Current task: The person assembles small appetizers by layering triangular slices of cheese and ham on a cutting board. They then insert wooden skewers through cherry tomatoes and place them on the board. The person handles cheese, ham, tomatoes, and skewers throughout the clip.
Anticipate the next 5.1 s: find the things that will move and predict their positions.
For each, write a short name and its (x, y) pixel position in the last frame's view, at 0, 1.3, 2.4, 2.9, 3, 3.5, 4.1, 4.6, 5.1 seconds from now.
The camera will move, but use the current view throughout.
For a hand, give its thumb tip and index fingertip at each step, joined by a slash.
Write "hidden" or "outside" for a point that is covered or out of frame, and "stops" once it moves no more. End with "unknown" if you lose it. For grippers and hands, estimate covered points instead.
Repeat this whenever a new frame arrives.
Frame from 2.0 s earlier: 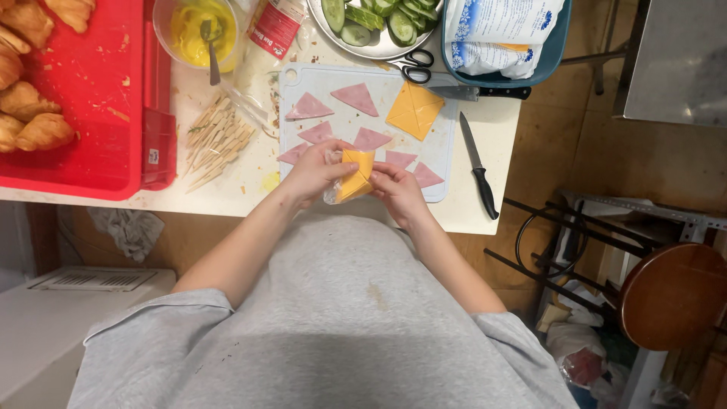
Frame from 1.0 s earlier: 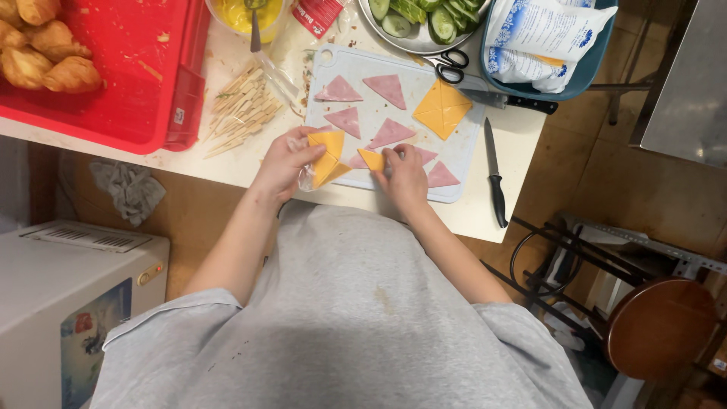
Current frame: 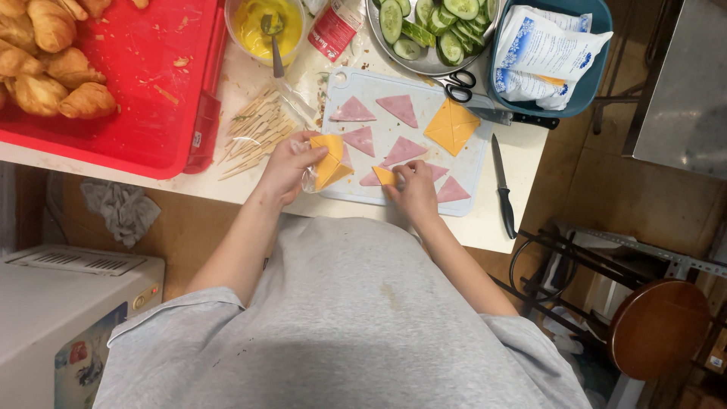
cheese triangle: (384, 176) (384, 181) (428, 197) (428, 196) (428, 196) (433, 204) (434, 195) (436, 196) (450, 189)
cheese triangle: (337, 174) (340, 173) (368, 203) (373, 205) stops
cheese triangle: (329, 143) (331, 143) (355, 175) (357, 178) (360, 176) (363, 175) stops
cheese triangle: (325, 164) (327, 165) (353, 196) (357, 200) (359, 198) stops
clear plastic cheese wrapper: (316, 175) (317, 175) (344, 204) (347, 209) (349, 208) stops
left hand: (324, 149)/(323, 137) (326, 148)/(324, 136) (350, 182)/(347, 170) (354, 185)/(349, 173) (355, 185)/(351, 172) (358, 183)/(353, 171) (359, 181)/(355, 169) (358, 179)/(353, 168) (363, 182)/(359, 172)
right hand: (388, 188)/(395, 171) (395, 177)/(400, 167) (431, 194)/(435, 179) (431, 193)/(436, 180) (431, 192)/(437, 178) (432, 199)/(433, 185) (438, 190)/(444, 176) (441, 188)/(450, 180) (424, 222)/(430, 196)

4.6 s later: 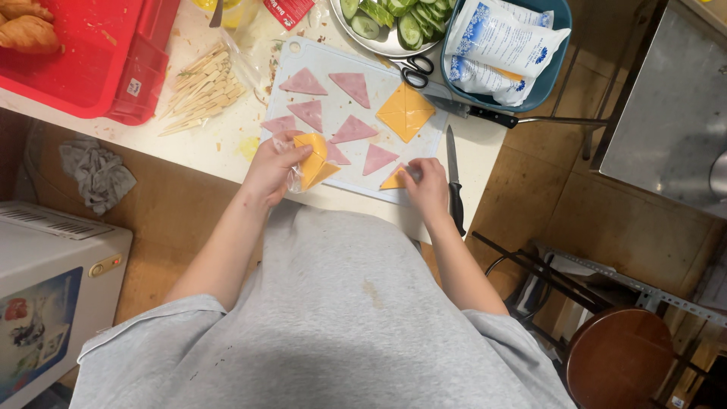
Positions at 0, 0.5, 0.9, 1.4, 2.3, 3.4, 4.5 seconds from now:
cheese triangle: (394, 180) (411, 174) (409, 173) (412, 168) (390, 146) stops
cheese triangle: (324, 173) (328, 175) (326, 167) (329, 148) (323, 131) (339, 149) (375, 145)
cheese triangle: (314, 142) (317, 146) (318, 144) (330, 133) (350, 140) (333, 121) (313, 113)
cheese triangle: (310, 165) (312, 168) (311, 165) (323, 153) (338, 149) (334, 140) (313, 133)
clear plastic cheese wrapper: (298, 174) (300, 176) (300, 172) (311, 160) (323, 160) (332, 147) (312, 139)
left hand: (307, 147)/(305, 137) (311, 151)/(311, 142) (312, 149)/(313, 139) (325, 137)/(328, 127) (338, 141)/(348, 133) (325, 123)/(331, 115) (303, 117)/(312, 111)
right hand: (401, 173)/(411, 165) (383, 207)/(390, 181) (391, 201)/(413, 174) (390, 195)/(417, 172) (353, 167)/(357, 138) (364, 186)/(365, 180) (388, 163)/(389, 153)

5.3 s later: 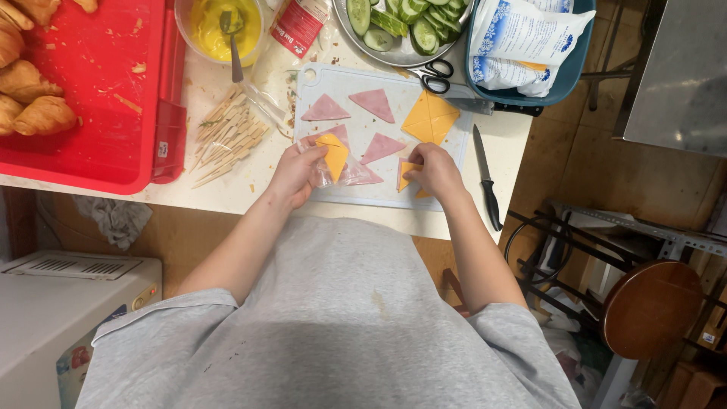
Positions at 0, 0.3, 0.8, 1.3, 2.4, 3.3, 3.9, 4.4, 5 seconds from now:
cheese triangle: (331, 142) (357, 152) (366, 162) (363, 176) (391, 154) (378, 157) (380, 154) (388, 150) (386, 150)
cheese triangle: (335, 161) (356, 174) (362, 185) (352, 196) (322, 177) (324, 177) (324, 177) (325, 177) (350, 179)
clear plastic cheese wrapper: (335, 168) (356, 183) (357, 195) (344, 199) (327, 188) (330, 188) (331, 187) (329, 189) (347, 189)
left hand: (323, 147)/(329, 138) (348, 167)/(357, 147) (360, 174)/(367, 158) (353, 183)/(367, 155) (315, 177)/(327, 141) (319, 177)/(330, 142) (318, 176)/(329, 142) (317, 176)/(329, 141) (337, 178)/(345, 150)
right hand: (407, 177)/(414, 163) (389, 173)/(394, 162) (381, 184)/(374, 162) (374, 195)/(367, 171) (393, 160)/(391, 157) (380, 155)/(386, 148) (384, 157)/(393, 145) (361, 190)/(370, 153) (377, 167)/(369, 157)

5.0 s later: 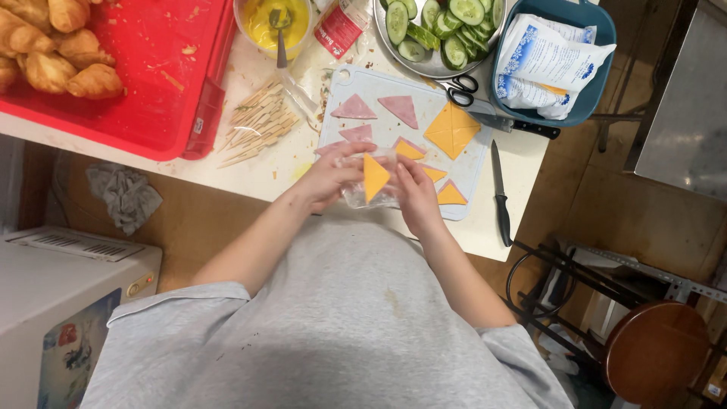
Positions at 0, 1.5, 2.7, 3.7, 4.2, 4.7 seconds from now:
cheese triangle: (374, 177) (405, 178) (424, 115) (429, 113) (420, 105) (413, 121)
clear plastic cheese wrapper: (370, 187) (413, 192) (444, 166) (470, 172) (481, 175) (479, 170)
left hand: (363, 175)/(373, 149) (397, 184)/(405, 175) (412, 119)/(414, 117) (401, 123)/(417, 117) (408, 151)/(423, 130) (400, 135)/(410, 102)
right hand: (401, 169)/(393, 159) (429, 180)/(421, 178) (471, 180)/(464, 184) (511, 177)/(503, 178) (526, 176)/(520, 178) (520, 175)/(516, 176)

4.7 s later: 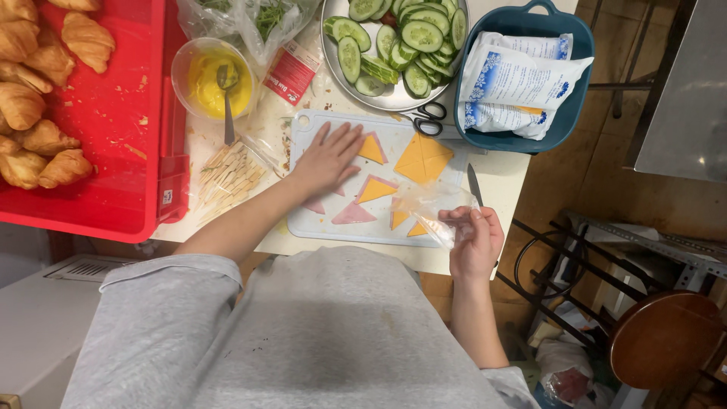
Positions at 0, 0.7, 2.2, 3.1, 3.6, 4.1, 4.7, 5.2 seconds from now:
clear plastic cheese wrapper: (433, 209) (406, 158) (259, 54) hidden hidden hidden hidden hidden
clear plastic bag of green herbs: (250, 23) (250, 23) (245, 35) (228, 29) (244, 40) (254, 42) (249, 47) (249, 47)
left hand: (357, 170)/(363, 136) (343, 145)/(338, 136) (236, 178)/(232, 171) (214, 177)/(210, 168) (217, 159)/(190, 145) (231, 159)/(212, 137) (217, 150)/(208, 131) (253, 196)/(247, 184)
right hand: (475, 212)/(470, 214) (434, 148)/(429, 151) (275, 79)/(264, 65) (261, 46)/(251, 29) (267, 102)/(259, 101) (257, 70)/(270, 92) (259, 76)/(268, 74) (411, 230)/(404, 222)

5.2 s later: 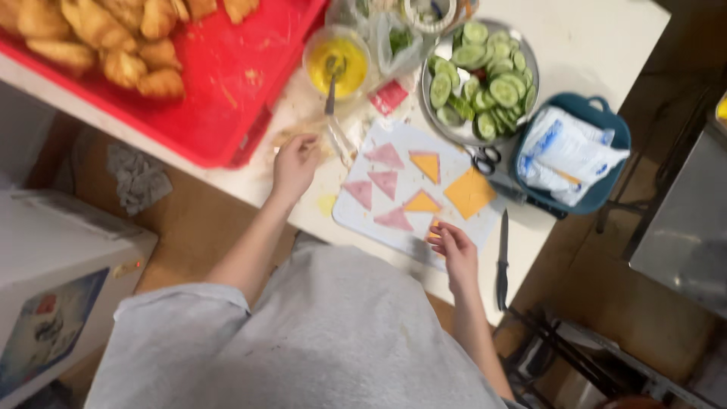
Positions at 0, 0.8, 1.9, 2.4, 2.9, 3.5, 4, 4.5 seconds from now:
wrapped square cheese slice: (469, 193) (469, 193) (493, 199) (489, 235) (483, 250) (485, 235) (489, 236) (479, 229)
left hand: (317, 151)/(314, 138) (354, 200)/(356, 185) (484, 205)/(496, 171) (474, 232)/(489, 212) (476, 251)/(487, 223) (446, 246)/(463, 244) (460, 236)/(474, 220) (475, 219)/(473, 210)
right hand: (445, 231)/(438, 224) (467, 241)/(466, 233) (514, 211)/(512, 202) (491, 236)/(482, 219) (484, 247)/(483, 231) (492, 244)/(481, 228) (483, 241)/(473, 225) (465, 233)/(457, 223)

